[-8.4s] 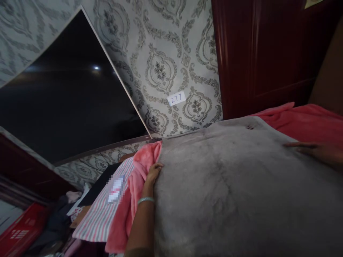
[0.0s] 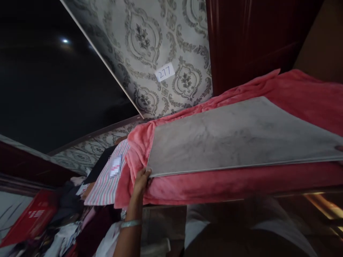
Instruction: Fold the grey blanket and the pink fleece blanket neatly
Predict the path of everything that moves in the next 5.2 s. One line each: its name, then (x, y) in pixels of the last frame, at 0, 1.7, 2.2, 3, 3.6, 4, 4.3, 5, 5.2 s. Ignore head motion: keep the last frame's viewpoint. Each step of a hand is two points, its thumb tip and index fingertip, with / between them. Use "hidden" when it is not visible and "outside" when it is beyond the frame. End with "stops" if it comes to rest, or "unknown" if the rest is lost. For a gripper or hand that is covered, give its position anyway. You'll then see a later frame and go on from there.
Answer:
grey blanket: (220, 139) (211, 140) (217, 138) stops
left hand: (154, 169)/(151, 173) (150, 170)/(148, 175) (194, 150)/(198, 151) (210, 152)/(209, 141) (208, 153)/(204, 140) (208, 146)/(208, 138) (209, 148)/(212, 137) (196, 137)/(194, 129) (173, 131)/(169, 128)

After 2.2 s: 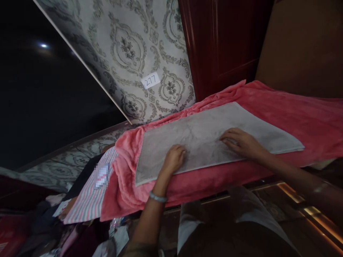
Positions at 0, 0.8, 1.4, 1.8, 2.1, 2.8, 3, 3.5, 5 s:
left hand: (181, 152)/(185, 153) (195, 154)/(194, 143) (194, 154)/(190, 143) (194, 148)/(193, 140) (195, 150)/(197, 140) (183, 140)/(181, 133) (162, 136)/(158, 133) (162, 136)/(160, 132) (153, 160)/(149, 153)
right hand: (225, 140)/(221, 141) (209, 141)/(204, 137) (209, 145)/(204, 139) (200, 132)/(194, 134) (192, 128)/(187, 128) (185, 130)/(182, 127) (185, 130)/(182, 127) (206, 116)/(205, 113) unknown

